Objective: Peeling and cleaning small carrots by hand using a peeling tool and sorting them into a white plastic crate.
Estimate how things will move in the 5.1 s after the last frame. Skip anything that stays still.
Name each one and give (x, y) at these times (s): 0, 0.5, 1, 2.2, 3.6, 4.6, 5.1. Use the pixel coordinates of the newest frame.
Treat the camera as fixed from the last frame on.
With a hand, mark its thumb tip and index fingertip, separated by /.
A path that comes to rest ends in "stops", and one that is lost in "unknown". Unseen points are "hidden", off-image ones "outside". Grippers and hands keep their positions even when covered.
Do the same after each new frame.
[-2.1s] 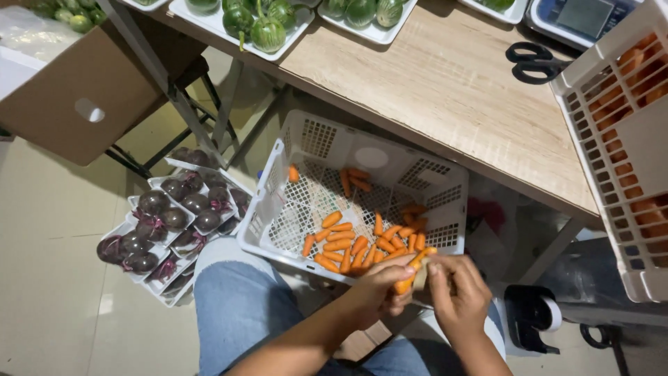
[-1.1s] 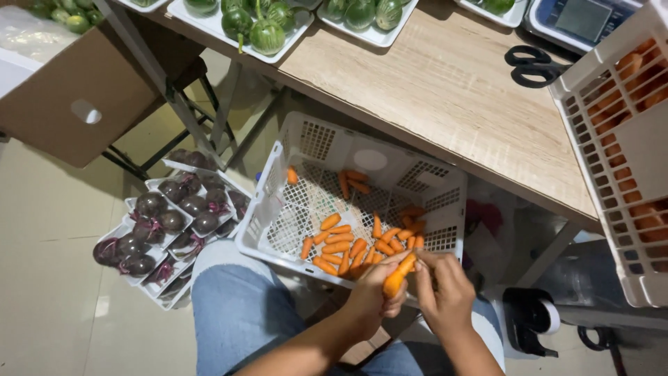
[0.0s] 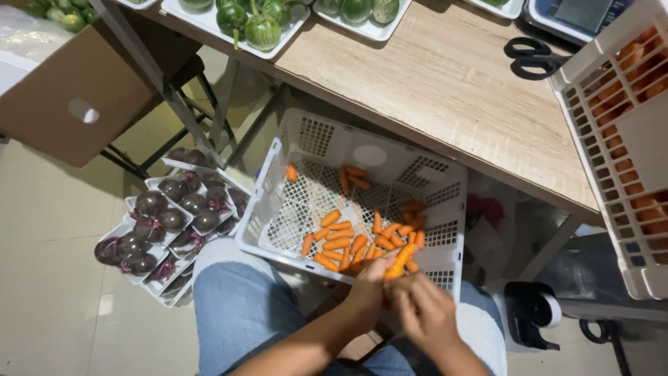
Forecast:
slender orange carrot: (401, 262) (398, 274) (403, 276) (400, 279) (385, 251) (635, 203) hidden
beige cloth: hidden hidden (418, 266) (412, 276) (423, 295) hidden hidden
left hand: (395, 256)/(410, 249) (396, 256)/(420, 245) (400, 260)/(426, 256) (402, 263)/(419, 259) (376, 237)/(375, 213) (655, 234)/(642, 178) outside
right hand: (398, 289)/(394, 286) (408, 276)/(403, 268) (422, 270)/(419, 268) (420, 271)/(414, 264) (413, 286)/(407, 282) unknown

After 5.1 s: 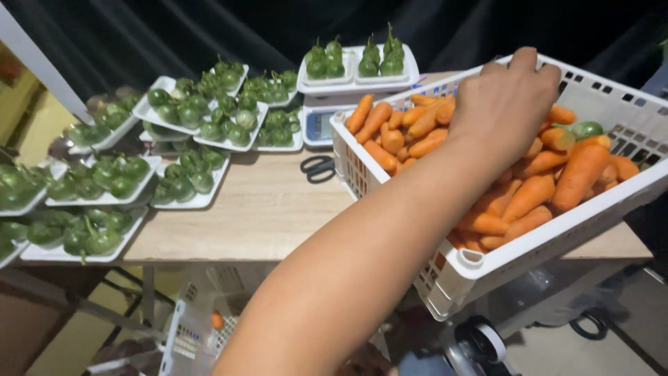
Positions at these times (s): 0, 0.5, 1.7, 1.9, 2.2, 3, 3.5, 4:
short orange carrot: (217, 320) hidden hidden hidden hidden hidden hidden outside

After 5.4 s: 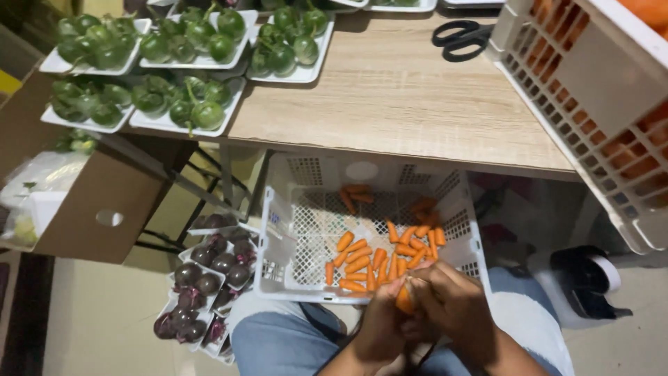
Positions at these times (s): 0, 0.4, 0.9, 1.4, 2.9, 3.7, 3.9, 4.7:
short orange carrot: (406, 298) (404, 291) (403, 287) (410, 299) (399, 284) (396, 278) (402, 281) (390, 285)
beige cloth: (417, 284) (416, 288) (415, 292) hidden hidden (425, 315) (442, 290) (435, 294)
left hand: (404, 279)/(416, 298) (401, 275)/(428, 270) (398, 268)/(425, 271) (409, 279)/(418, 288) (395, 275)/(418, 263) (387, 267)/(419, 268) (395, 274)/(423, 270) (384, 279)/(400, 285)
right hand: (417, 279)/(413, 280) (400, 322)/(404, 305) (418, 293)/(414, 288) (420, 291)/(433, 300) (396, 313)/(392, 307) (408, 301)/(402, 297) (440, 271)/(436, 268) (390, 313)/(384, 308)

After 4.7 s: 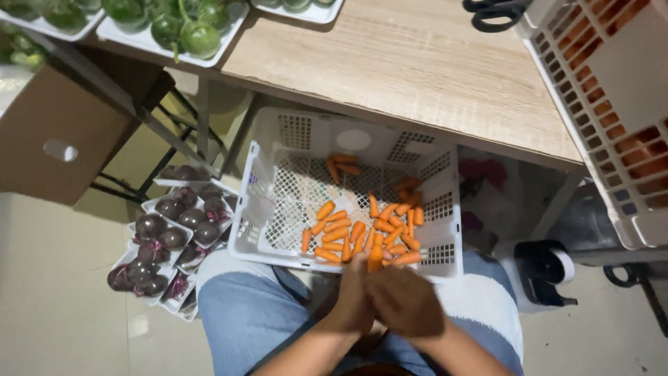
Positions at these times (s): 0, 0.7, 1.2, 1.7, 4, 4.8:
short orange carrot: (376, 257) (363, 280) (356, 298) (368, 244) hidden hidden
beige cloth: (426, 269) (421, 272) (401, 289) (415, 266) (404, 246) (397, 254)
left hand: (369, 251)/(386, 258) (365, 253)/(372, 268) (363, 260)/(364, 271) (351, 239)/(360, 267) outside (360, 210)/(362, 204)
right hand: (376, 283)/(369, 278) (407, 262)/(401, 260) (391, 287)/(389, 290) (409, 261)/(402, 257) (403, 242)/(406, 238) (393, 253)/(393, 246)

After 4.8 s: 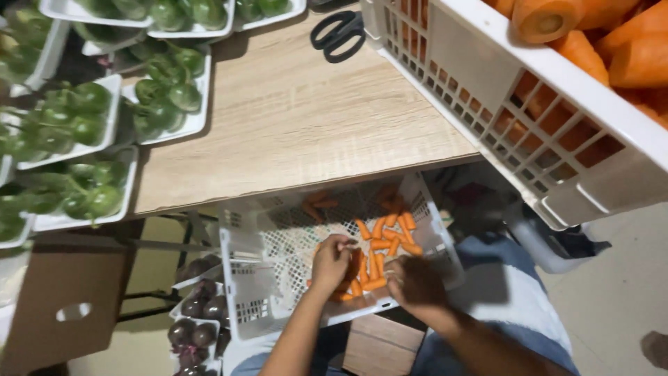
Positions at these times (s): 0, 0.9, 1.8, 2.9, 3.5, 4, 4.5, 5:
thick orange carrot: hidden hidden (378, 263) (374, 300) (371, 306) (369, 285) (382, 321) (368, 318)
beige cloth: (395, 278) hidden hidden hidden (396, 280) (406, 290) (416, 302) (425, 313)
left hand: (344, 248)/(345, 240) (396, 218)/(392, 227) (370, 266)/(379, 265) (366, 281)/(376, 299) (359, 299)/(383, 300) (354, 292)/(377, 292) (370, 314)/(396, 296) (354, 306)/(392, 279)
right hand: (389, 279)/(388, 270) (393, 282)/(392, 269) (380, 281)/(378, 285) (378, 305)/(367, 288) (398, 257)/(390, 252) (361, 343)/(353, 333) (407, 279)/(404, 269) (412, 298)/(413, 274)

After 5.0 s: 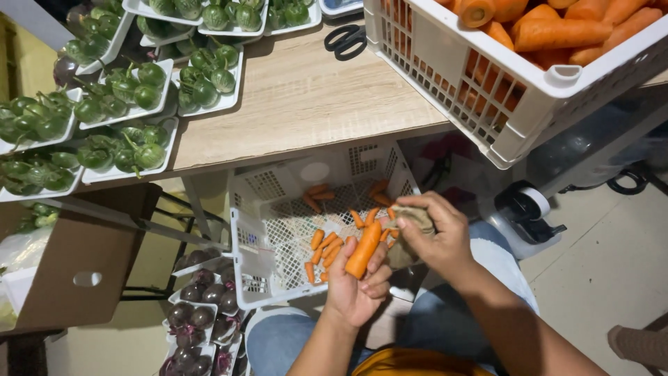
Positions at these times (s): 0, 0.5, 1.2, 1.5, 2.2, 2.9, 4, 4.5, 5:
thick orange carrot: (364, 250) (363, 238) (352, 238) (347, 243) (357, 252) (351, 232) (354, 246) (349, 251) (349, 244)
beige cloth: (409, 232) (364, 268) (381, 258) (388, 253) (372, 223) (407, 210) (366, 229) (370, 263) (350, 268)
left hand: (353, 238)/(384, 220) (352, 234)/(374, 224) (343, 232)/(357, 219) (340, 234)/(363, 219) (352, 238)/(362, 258) (341, 228)/(359, 215) (344, 234)/(366, 220) (346, 247)/(365, 217) (336, 238)/(358, 219)
right hand: (400, 220)/(400, 203) (357, 266)/(357, 264) (350, 276)/(353, 276) (371, 249)/(367, 250) (370, 233)/(362, 226) (358, 232)/(351, 224) (364, 241)/(352, 233) (363, 253)/(355, 247) (350, 283)/(339, 276)

